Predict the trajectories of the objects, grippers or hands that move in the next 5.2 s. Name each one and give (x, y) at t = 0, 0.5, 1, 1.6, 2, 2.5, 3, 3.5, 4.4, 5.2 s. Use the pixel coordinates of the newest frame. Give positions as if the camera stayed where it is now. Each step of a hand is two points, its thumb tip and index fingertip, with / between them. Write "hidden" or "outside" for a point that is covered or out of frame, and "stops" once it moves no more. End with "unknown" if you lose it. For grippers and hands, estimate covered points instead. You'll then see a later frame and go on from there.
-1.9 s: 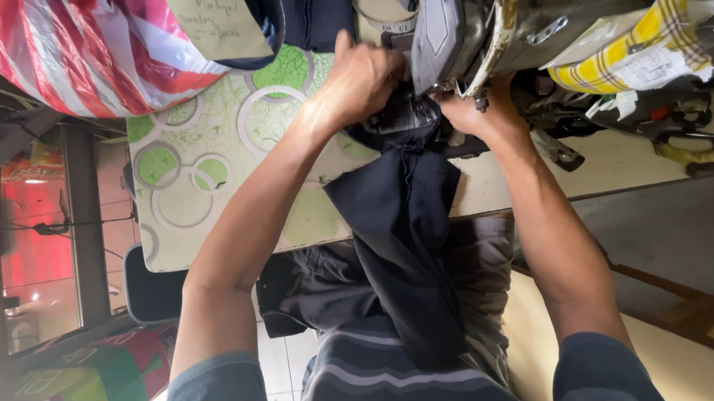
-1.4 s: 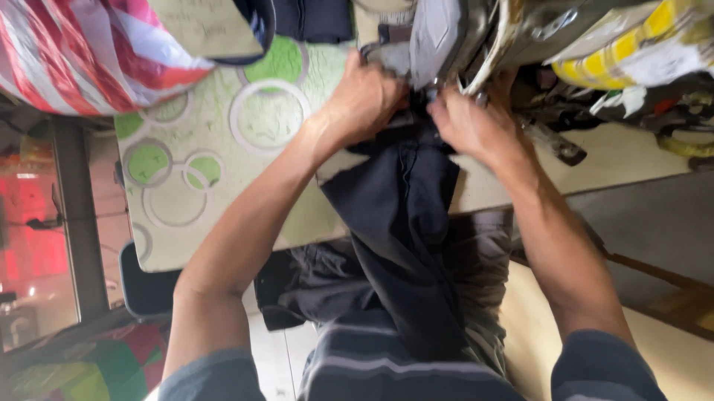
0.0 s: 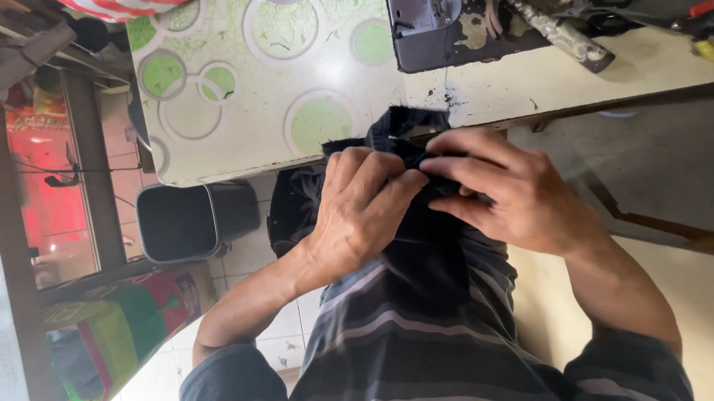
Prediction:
dark navy trousers: (407, 223) (390, 209) (491, 191) (393, 201) (389, 192) (388, 188) (393, 185) (391, 197) (386, 192) (383, 186)
left hand: (409, 176)/(421, 174) (452, 91)/(411, 118) outside (416, 96)/(423, 99) (380, 148)/(396, 148) (371, 148)/(374, 150) (373, 140)/(358, 124) (388, 80)/(369, 22) (354, 132)/(362, 115) (355, 130)/(360, 122)
right hand: (432, 206)/(427, 163) (445, 211)/(445, 142) (687, 236)/(663, 238) (449, 259)/(454, 212) (469, 142)/(464, 131) (492, 16)/outside (454, 57)/(456, 36) (441, 65)/(448, 64) (375, 106)/(416, 82) (398, 127)/(391, 119)

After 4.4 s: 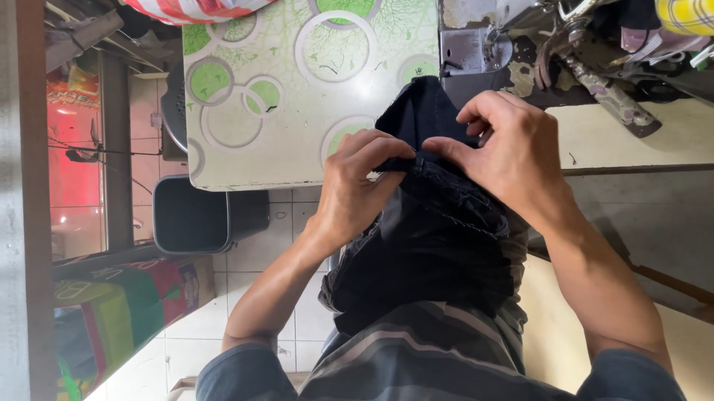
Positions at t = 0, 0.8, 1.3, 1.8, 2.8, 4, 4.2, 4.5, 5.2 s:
dark navy trousers: (422, 234) (421, 229) (424, 224) (439, 211) (452, 219) (434, 216) (442, 205) (420, 227) (430, 215)
left hand: (398, 169)/(411, 157) (398, 167)/(407, 163) (411, 129)/(408, 117) (418, 96)/(410, 100) (463, 130)/(444, 133) (446, 142)/(457, 123) (437, 135)/(458, 117) (443, 57)/(442, 41) (441, 141)/(451, 136)
right hand: (422, 146)/(466, 128) (444, 173)/(439, 164) (434, 113)/(464, 81) (511, 113)/(488, 129) (542, 149)/(540, 130) (473, 150)/(476, 147) (470, 142)/(470, 144) (425, 184)/(427, 187) (463, 150)/(467, 148)

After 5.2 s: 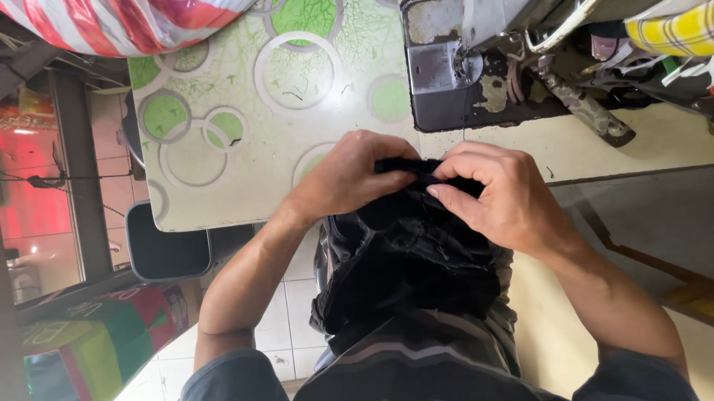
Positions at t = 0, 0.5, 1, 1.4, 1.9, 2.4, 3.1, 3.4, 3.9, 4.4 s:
dark navy trousers: (407, 256) (400, 252) (402, 248) (401, 247) (392, 234) stops
left hand: (412, 177)/(423, 169) (420, 160)/(429, 166) (419, 167)/(430, 157) (421, 171)/(424, 156) (386, 133)/(387, 118) (384, 142)/(386, 122) (382, 145)/(386, 125) (380, 144)/(384, 125) (380, 146)/(386, 127) (377, 140)/(381, 128)
right hand: (436, 185)/(441, 184) (432, 174)/(438, 180) (436, 168)/(442, 178) (433, 161)/(437, 168) (397, 123)/(398, 119) (394, 126)/(396, 134) (394, 134)/(396, 146) (390, 131)/(396, 144) (385, 132)/(395, 139) (387, 135)/(396, 130)

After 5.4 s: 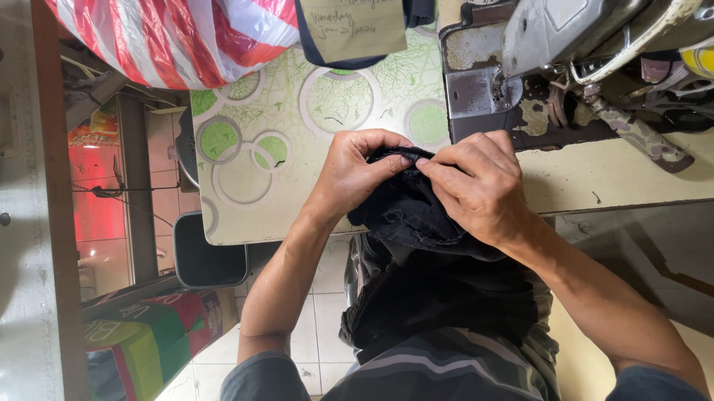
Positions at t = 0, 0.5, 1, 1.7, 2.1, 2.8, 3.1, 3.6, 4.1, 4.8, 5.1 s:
dark navy trousers: (430, 258) (429, 259) (432, 257) (429, 259) (434, 257) (457, 235) (461, 222) (473, 210) stops
left hand: (413, 161)/(416, 146) (413, 160)/(416, 148) (404, 155)/(411, 145) (414, 151)/(416, 151) (409, 141)/(420, 132) (473, 100)/(480, 97) (475, 99)/(485, 94) (470, 72)/(477, 67) (474, 51)/(496, 40) (475, 54)/(494, 47) (480, 55)/(507, 41)
right hand: (429, 159)/(424, 168) (417, 161)/(419, 141) (436, 147)/(430, 151) (445, 153)/(443, 151) (447, 150)/(445, 147) (500, 128)/(508, 118) (516, 139)/(501, 120) (520, 124)/(511, 127) (523, 112)/(506, 102) (518, 108)/(504, 95) (512, 110)/(500, 102)

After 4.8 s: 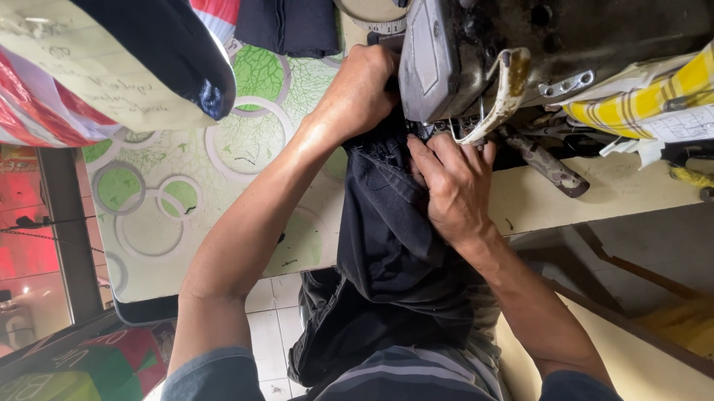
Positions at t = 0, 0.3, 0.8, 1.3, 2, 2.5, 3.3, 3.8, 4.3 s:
dark navy trousers: (393, 254) (391, 258) (393, 263) (396, 259) (386, 263) (384, 270) (389, 267) (395, 262) (398, 260)
claw hammer with worn metal handle: (540, 159) (540, 159) (540, 159) (540, 159) (526, 145) (466, 191) (540, 202) stops
left hand: (381, 91)/(399, 84) (386, 93)/(411, 78) (406, 193)/(401, 181) (398, 189)/(397, 161) (393, 189)/(393, 155) (393, 192)/(387, 170) (403, 193)/(402, 153) (401, 192)/(404, 150) (403, 188)/(406, 148)
right hand: (422, 151)/(409, 137) (417, 153)/(407, 143) (410, 171)/(410, 158) (418, 173)/(412, 159) (502, 151)/(515, 117) (463, 210)/(460, 186) (474, 179)/(464, 169) (437, 171)/(414, 155) (440, 170)/(416, 153)

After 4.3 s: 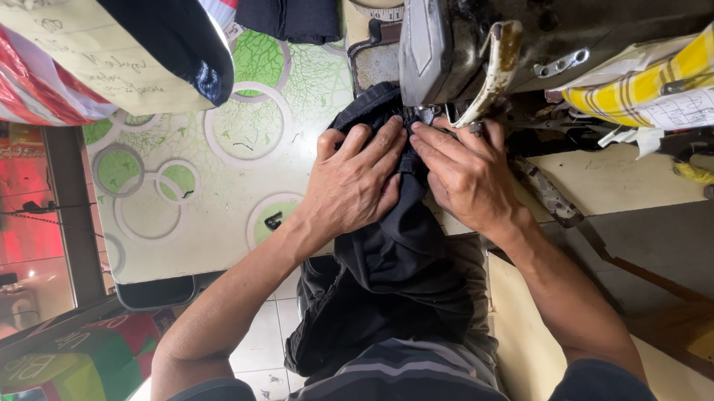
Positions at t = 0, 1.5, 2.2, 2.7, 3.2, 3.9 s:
right hand: (438, 159)/(413, 141) (420, 138)/(422, 138) (432, 138)/(406, 122) (427, 119)/(432, 110) (427, 116)/(441, 105) (426, 110)/(435, 110)

